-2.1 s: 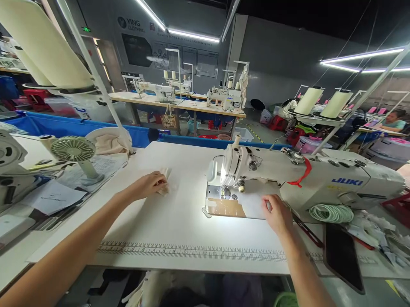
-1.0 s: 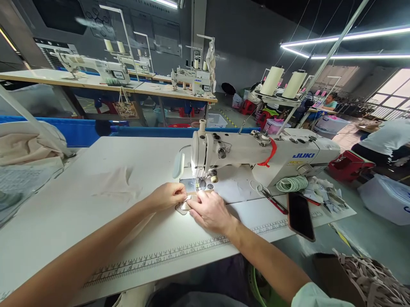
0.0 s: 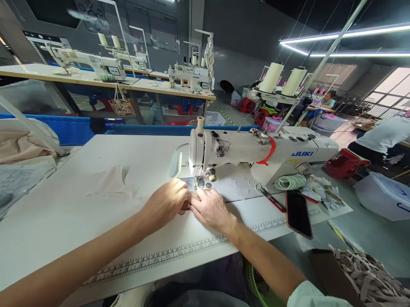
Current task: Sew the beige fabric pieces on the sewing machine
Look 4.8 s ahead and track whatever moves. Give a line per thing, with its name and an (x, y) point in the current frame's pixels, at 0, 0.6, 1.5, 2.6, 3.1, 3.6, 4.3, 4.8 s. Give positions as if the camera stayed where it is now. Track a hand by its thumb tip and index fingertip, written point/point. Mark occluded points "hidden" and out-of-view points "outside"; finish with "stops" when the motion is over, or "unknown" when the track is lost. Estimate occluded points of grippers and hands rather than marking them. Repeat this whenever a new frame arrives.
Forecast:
beige fabric piece: (184, 203) (152, 197) (160, 186) hidden hidden (119, 226) stops
beige fabric piece: hidden hidden hidden hidden hidden hidden (115, 184) (106, 182)
small sheer white fabric piece: (190, 196) (193, 195) (196, 186) hidden hidden (185, 203) stops
left hand: (183, 197)/(185, 202) (186, 203)/(191, 199) (191, 196)/(195, 194) unknown
right hand: (189, 205)/(192, 203) (199, 191)/(199, 191) (210, 181)/(209, 186) unknown

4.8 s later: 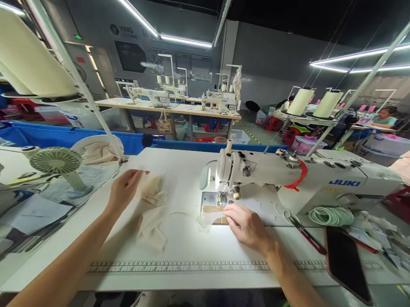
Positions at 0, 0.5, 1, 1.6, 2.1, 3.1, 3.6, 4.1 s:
beige fabric piece: (149, 188) (153, 212) (187, 228) (187, 228) (179, 216) (172, 206) stops
small sheer white fabric piece: (210, 218) (207, 217) (212, 211) (215, 210) (217, 207) hidden hidden hidden
left hand: (140, 172)/(143, 177) (183, 205)/(177, 212) (213, 206)/(210, 210) (213, 207)/(208, 209) (211, 206)/(210, 212) (213, 213)/(216, 213) (214, 213)/(216, 214) (214, 211)/(216, 209)
right hand: (230, 215)/(222, 219) (223, 226)/(216, 224) (220, 226)/(214, 222) (226, 217)/(218, 214) (221, 219)/(216, 215) (236, 207)/(227, 202) (233, 204)/(230, 204) (229, 198)/(229, 204)

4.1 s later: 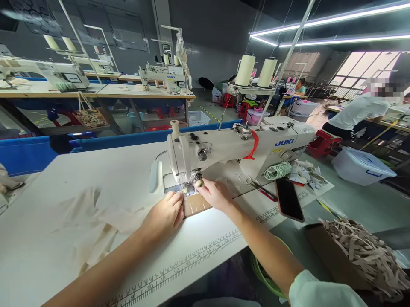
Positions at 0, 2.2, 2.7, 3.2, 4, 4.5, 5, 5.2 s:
beige fabric piece: hidden (80, 214) (80, 214) (80, 214) (89, 219) (75, 219) (122, 249) (139, 243)
small sheer white fabric piece: hidden hidden (214, 188) (223, 186) (221, 187) (199, 201) (177, 212) (180, 210)
right hand: (196, 185)/(197, 191) (213, 276)/(210, 284) (226, 185)/(223, 185) (227, 186)/(224, 183) (229, 183)/(226, 182) (209, 200)/(201, 201) (183, 214)/(186, 209) (185, 215)/(189, 211)

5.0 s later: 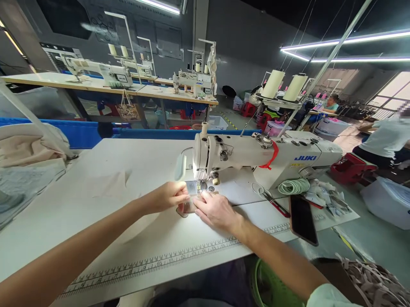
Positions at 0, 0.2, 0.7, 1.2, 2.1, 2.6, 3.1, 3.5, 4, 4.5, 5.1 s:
beige fabric piece: (147, 222) (159, 221) (162, 218) (161, 218) (195, 203) (168, 196) (171, 186) (170, 186) (170, 187) (168, 187) (157, 219)
small sheer white fabric piece: (190, 205) (192, 204) (191, 205) (194, 204) (199, 198) (197, 200) hidden hidden hidden hidden (187, 198)
left hand: (191, 197)/(182, 200) (201, 198)/(191, 199) (189, 198)/(187, 201) (194, 198)/(188, 201) (190, 200)/(197, 203) (191, 209)/(195, 207) (194, 200)/(194, 201) (194, 201)/(195, 201) (193, 200)/(196, 198) (194, 196)/(194, 199) (184, 193)/(176, 203)
right hand: (194, 209)/(197, 204) (195, 210)/(199, 207) (196, 209)/(198, 205) (201, 208)/(204, 208) (197, 209)/(200, 210) (206, 198)/(205, 200) (212, 192)/(211, 198) (212, 189)/(210, 195) (210, 184)/(212, 191) (209, 183)/(211, 193) (192, 205)/(198, 205)

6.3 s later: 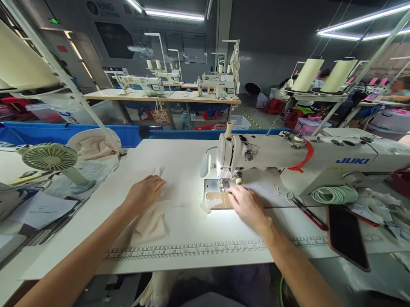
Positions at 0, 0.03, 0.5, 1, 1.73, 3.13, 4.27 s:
beige fabric piece: (156, 179) (156, 179) (121, 204) (174, 208) (189, 210) (178, 199) (176, 195)
small sheer white fabric piece: (212, 203) (212, 203) (212, 204) (213, 202) (218, 197) (219, 197) hidden
left hand: (160, 184)/(162, 187) (160, 183)/(161, 186) (138, 177)/(134, 180) (197, 187)/(191, 194) (217, 192)/(212, 196) (215, 206)/(220, 202) (217, 199)/(219, 197)
right hand: (232, 193)/(227, 195) (232, 192)/(228, 194) (233, 205)/(222, 206) (225, 209)/(221, 210) (232, 205)/(224, 205) (228, 201)/(220, 197) (233, 181)/(233, 185)

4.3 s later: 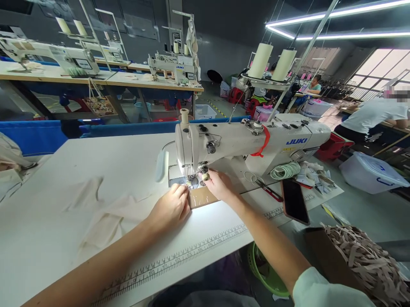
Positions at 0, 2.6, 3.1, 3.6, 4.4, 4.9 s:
beige fabric piece: (85, 193) (85, 193) (85, 193) (85, 193) (92, 194) (99, 195)
small sheer white fabric piece: hidden hidden (219, 188) (181, 204) (183, 195) (184, 200)
right hand: (202, 175)/(203, 180) outside/(197, 298) (227, 183)/(226, 185) (190, 203)/(189, 199) (195, 192)/(190, 197) (199, 195)/(193, 199)

